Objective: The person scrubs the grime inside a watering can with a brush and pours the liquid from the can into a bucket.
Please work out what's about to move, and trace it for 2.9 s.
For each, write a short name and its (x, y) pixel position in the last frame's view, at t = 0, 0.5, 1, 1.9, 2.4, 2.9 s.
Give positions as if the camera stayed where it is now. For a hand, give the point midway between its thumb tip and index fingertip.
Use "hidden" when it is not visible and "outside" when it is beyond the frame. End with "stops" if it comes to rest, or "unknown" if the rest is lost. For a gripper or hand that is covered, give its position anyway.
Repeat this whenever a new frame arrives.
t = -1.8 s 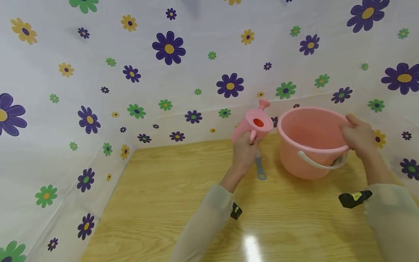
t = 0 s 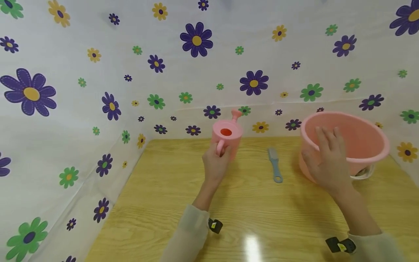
small pink watering can: (226, 138) (213, 143) (202, 145) (193, 151) (193, 151) hidden
left hand: (220, 148) (208, 148) (198, 150) (189, 149) (188, 155) unknown
right hand: (297, 138) (270, 153) (258, 158) (250, 162) (251, 162) unknown

